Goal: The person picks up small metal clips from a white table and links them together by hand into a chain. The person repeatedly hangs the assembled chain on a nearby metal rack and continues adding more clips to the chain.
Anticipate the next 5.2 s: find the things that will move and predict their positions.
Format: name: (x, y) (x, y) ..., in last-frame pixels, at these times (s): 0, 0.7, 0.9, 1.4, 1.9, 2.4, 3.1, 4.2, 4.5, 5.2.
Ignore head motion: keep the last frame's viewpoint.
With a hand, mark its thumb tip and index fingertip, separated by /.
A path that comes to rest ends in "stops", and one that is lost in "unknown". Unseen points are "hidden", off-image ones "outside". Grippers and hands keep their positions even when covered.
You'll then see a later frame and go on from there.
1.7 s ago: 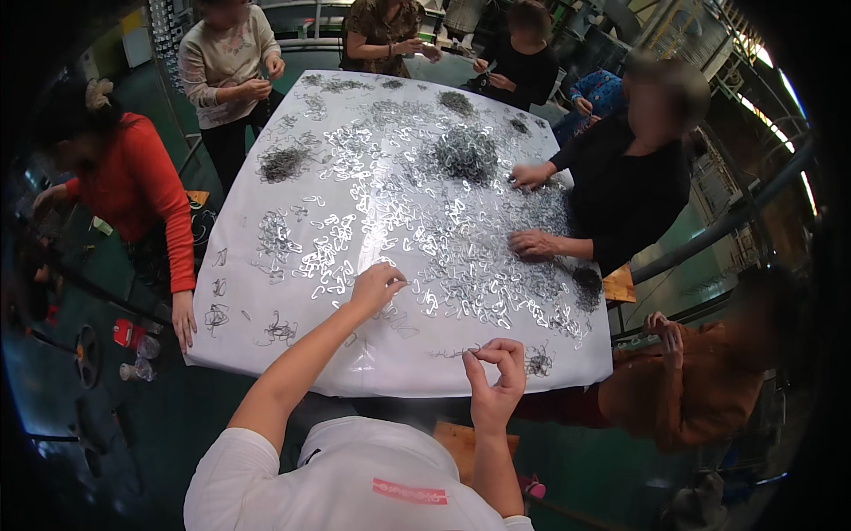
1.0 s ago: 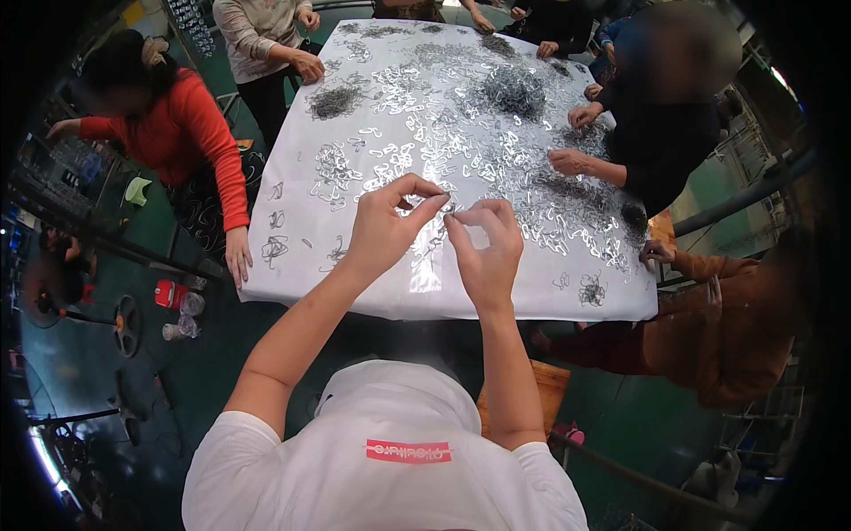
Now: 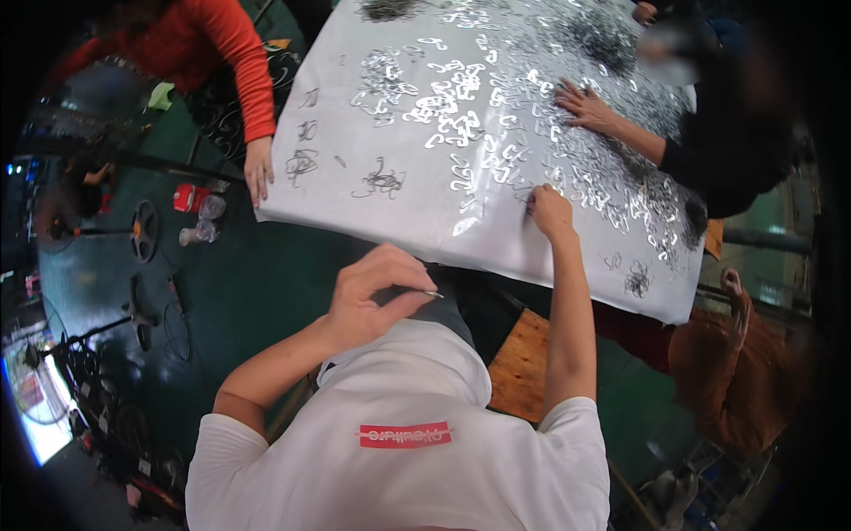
chain of linked metal clips: (433, 293) (454, 315) (457, 321) (475, 320) (479, 299) (479, 292) (475, 298) (480, 302) (480, 306) (487, 303)
thin wire hook: (531, 199) (486, 299) (473, 328) (483, 319) hidden hidden hidden hidden hidden hidden
flat silver clip: hidden hidden hidden hidden (463, 185) (490, 269) (474, 296) hidden hidden hidden
left hand: (421, 298)/(425, 287) (447, 319)/(451, 311) (448, 320)/(455, 313) (463, 317)/(470, 311) (460, 187)/(459, 178) (479, 274)/(485, 268) (462, 303)/(473, 292) (466, 300)/(475, 292) (465, 308)/(475, 300) (458, 189)/(462, 184)
right hand: (535, 200)/(535, 199) (492, 293)/(492, 289) (469, 334)/(474, 332) (481, 321)/(487, 321) (487, 318)/(492, 317) (477, 304)/(483, 305) (470, 304)/(479, 295) (489, 303)/(489, 300) (486, 305)/(488, 306) (498, 319)/(501, 321)

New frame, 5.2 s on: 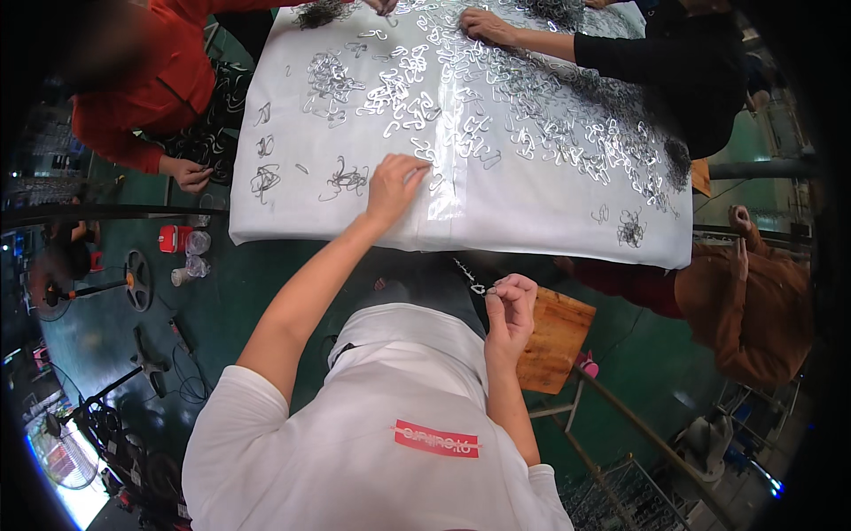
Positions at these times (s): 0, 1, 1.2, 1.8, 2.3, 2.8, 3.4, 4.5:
chain of linked metal clips: (472, 280) (471, 273) (480, 264) (471, 266) (473, 261) (481, 272) (469, 277) (461, 257)
flat silver clip: (432, 167) (479, 242) (487, 257) hidden hidden hidden hidden hidden
thin wire hook: hidden hidden hidden (498, 169) (495, 199) (496, 263) hidden hidden
flat silver clip: hidden hidden hidden hidden hidden hidden (429, 155) (460, 252)
left hand: (424, 171)/(426, 165) (471, 242)/(480, 230) (476, 261)/(487, 247) (459, 269)/(469, 257) (465, 265)/(470, 251) (471, 274)/(473, 265) (424, 164)/(429, 153) (456, 258)/(460, 250)
right hand: (487, 295)/(490, 296) (477, 278)/(480, 274) (477, 272)/(481, 270) (501, 174)/(501, 170) (496, 195)/(497, 195) (497, 269)/(496, 265) (484, 284)/(487, 282) (462, 264)/(466, 258)

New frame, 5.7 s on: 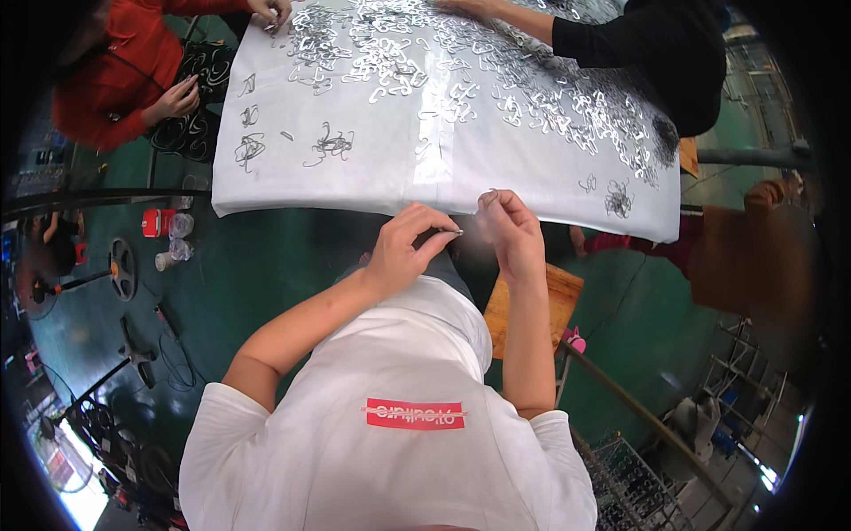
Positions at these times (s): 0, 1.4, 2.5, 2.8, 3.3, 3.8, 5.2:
chain of linked metal clips: (460, 232) (568, 407) outside outside outside outside hidden
left hand: (447, 237)/(451, 228) (436, 144)/(444, 140) (485, 436)/(446, 413) (422, 498)/(394, 482) (403, 508)/(377, 497) (386, 508)/(357, 497) (55, 220)/(76, 277)
right hand: (489, 202)/(484, 201) (614, 494)/(612, 483) outside outside unknown

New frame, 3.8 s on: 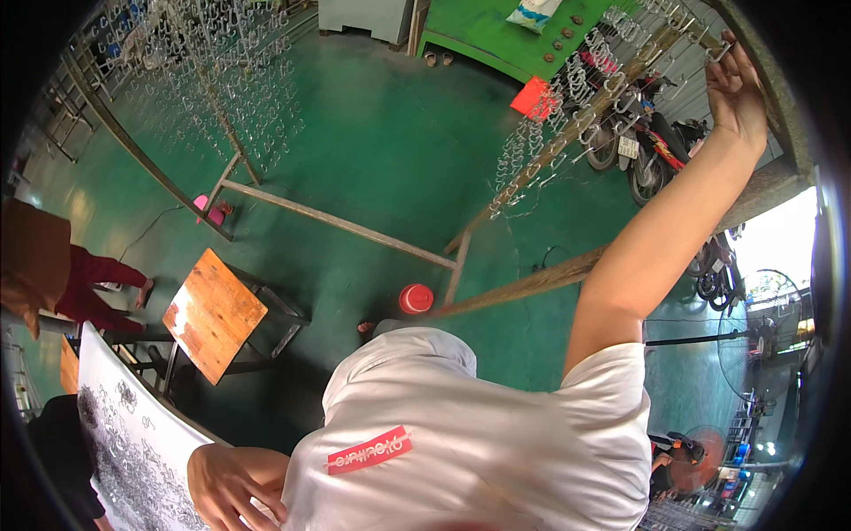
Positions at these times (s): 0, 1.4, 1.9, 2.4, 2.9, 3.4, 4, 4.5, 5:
flat silver clip: hidden hidden hidden hidden (248, 520) (251, 514) (232, 494) (233, 504) (231, 514)
left hand: (253, 511)/(277, 518) outside (142, 523)/(140, 524) outside (253, 521)/(252, 523) (253, 515)/(254, 514) (287, 515)/(285, 523) (247, 511)/(249, 517) (236, 520)/(237, 519)
right hand: (734, 47)/(731, 37) (259, 443)/(253, 441) (238, 482)/(235, 483) (184, 501)/(188, 508) (211, 508)/(212, 507) (240, 513)/(243, 511) (228, 498)/(231, 496) (223, 503)/(226, 501) (222, 513)/(227, 511)

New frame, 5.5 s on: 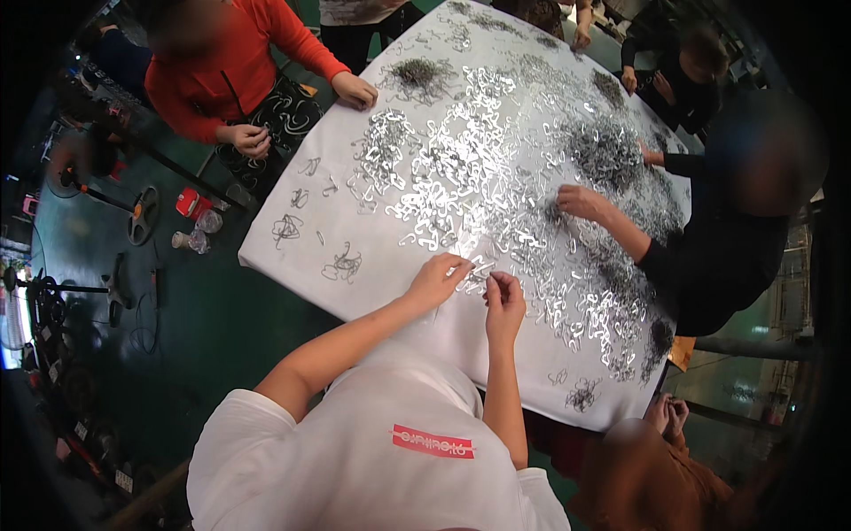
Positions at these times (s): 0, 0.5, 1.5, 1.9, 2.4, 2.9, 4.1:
tangled bunch of dark wire hooks: (416, 73) (416, 73) (411, 72) (414, 77) (414, 67) (418, 63) (410, 38)
flat silver clip: (473, 264) (477, 269) (358, 196) (365, 200) (366, 193) (367, 203) (367, 203)
left hand: (468, 268)/(472, 259) (471, 271)/(474, 265) (337, 201)/(341, 188) (352, 198)/(357, 185) (355, 190)/(360, 179) (363, 189)/(368, 179) (396, 61)/(412, 75)
right hand: (488, 279)/(490, 276) (486, 265)/(490, 260) (418, 84)/(421, 65) (431, 85)/(431, 73) (436, 70)/(443, 65) (444, 62)/(449, 61) (435, 45)/(440, 44)

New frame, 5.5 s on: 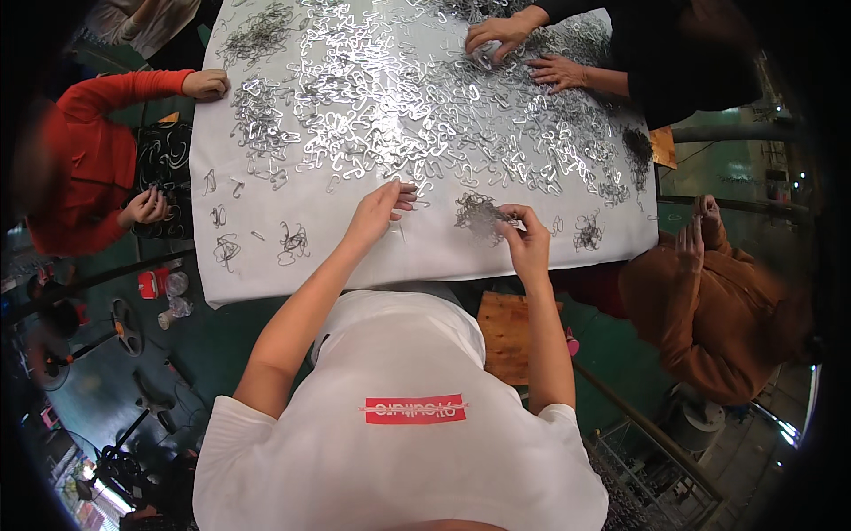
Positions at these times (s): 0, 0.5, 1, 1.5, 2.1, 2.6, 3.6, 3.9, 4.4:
flat silver clip: hidden (429, 208) (427, 200) (381, 197) (399, 189) (408, 178) (442, 168) (452, 181) (442, 187)
left hand: (394, 180)/(411, 187) (425, 206)/(432, 202) (423, 202)/(428, 196) (371, 209)/(374, 200) (393, 194)/(389, 182) (399, 176)/(400, 174) (423, 166)/(434, 168) (439, 176)/(446, 183) (430, 182)/(439, 185)
right hand: (498, 221)/(501, 209) (478, 232)/(481, 211) (503, 231)/(500, 221) (468, 197)/(467, 196) (413, 182)/(412, 177) (425, 174)/(420, 167) (454, 169)/(449, 159) (461, 174)/(461, 170) (455, 177)/(452, 175)

